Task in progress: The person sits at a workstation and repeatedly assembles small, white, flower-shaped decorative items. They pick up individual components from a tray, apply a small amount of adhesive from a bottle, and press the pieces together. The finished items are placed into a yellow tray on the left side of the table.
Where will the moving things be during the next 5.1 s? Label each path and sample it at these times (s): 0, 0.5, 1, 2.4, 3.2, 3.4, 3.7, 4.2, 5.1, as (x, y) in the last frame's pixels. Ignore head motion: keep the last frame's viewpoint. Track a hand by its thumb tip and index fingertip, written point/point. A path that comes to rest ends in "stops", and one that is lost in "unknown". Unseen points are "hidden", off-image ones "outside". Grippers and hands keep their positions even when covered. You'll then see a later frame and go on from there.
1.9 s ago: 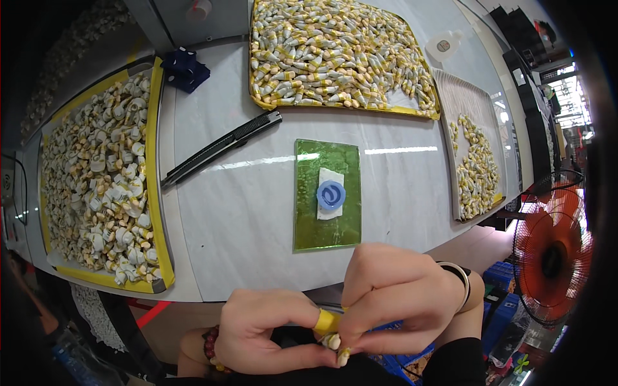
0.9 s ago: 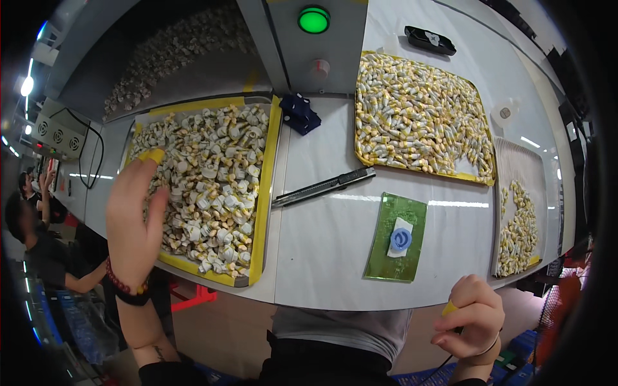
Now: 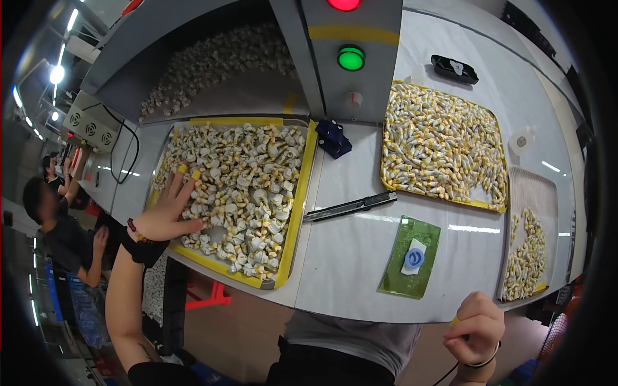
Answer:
white and yellow figurine body: hidden hidden hidden (367, 340) (374, 331) (376, 336) (379, 345) (373, 335) (356, 332)
small white and yellow limb piece: hidden hidden hidden (420, 270) (415, 291) (389, 324) hidden hidden (356, 342)
left hand: (197, 224)/(188, 179) (246, 82)/(243, 67) (216, 81)/(222, 76) (349, 348)/(380, 331) (357, 321)/(383, 328) (365, 317)/(383, 336) (373, 327)/(387, 343) (366, 333)/(385, 329) (347, 345)/(361, 321)
right hand: (441, 343)/(449, 335) (436, 343)/(444, 339) (504, 250)/(511, 238) (432, 277)/(431, 268) (430, 289)/(423, 285) (409, 315)/(405, 316) (399, 325)/(400, 320) (441, 311)/(440, 301) (510, 246)/(513, 238)

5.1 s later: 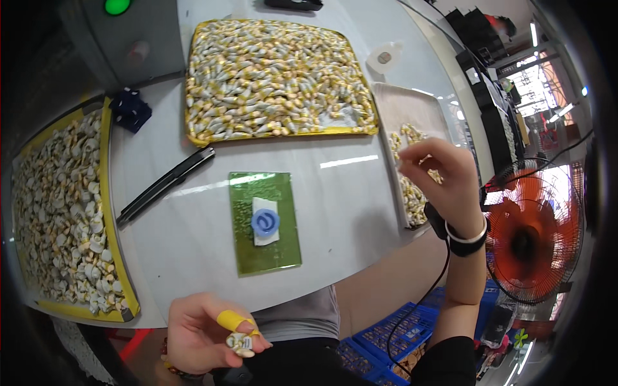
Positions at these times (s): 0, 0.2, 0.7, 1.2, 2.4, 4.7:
white and yellow figurine body: (238, 342) (242, 346) (228, 347) (267, 353) (261, 347) outside
small white and yellow limb piece: (246, 353) (253, 357) (244, 359) (288, 362) (255, 358) hidden
small white and yellow limb piece: hidden hidden hidden (273, 343) (269, 363) hidden
left hand: (237, 362)/(237, 325) (242, 368)/(240, 329) (237, 372)/(220, 324) (281, 364)/(263, 339) (272, 365)/(267, 329) outside
right hand: (400, 169)/(400, 158) (324, 229)/(315, 220) (298, 236)/(289, 227) (284, 337)/(290, 338) (292, 346)/(280, 336) (341, 117)/(336, 111)

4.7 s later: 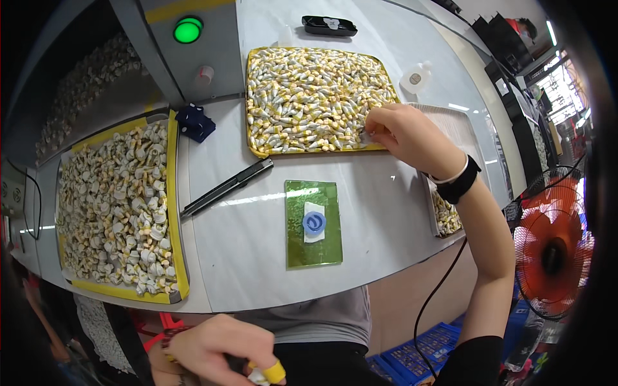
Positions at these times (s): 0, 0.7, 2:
white and yellow figurine body: (259, 376) (255, 333) (314, 338)
small white and yellow tapered piece: (368, 134) (317, 225) hidden
left hand: outside (262, 364)/(276, 322) (296, 324)/(320, 334)
right hand: (373, 133)/(369, 128) (338, 226)/(330, 222) (336, 320)/(319, 321)

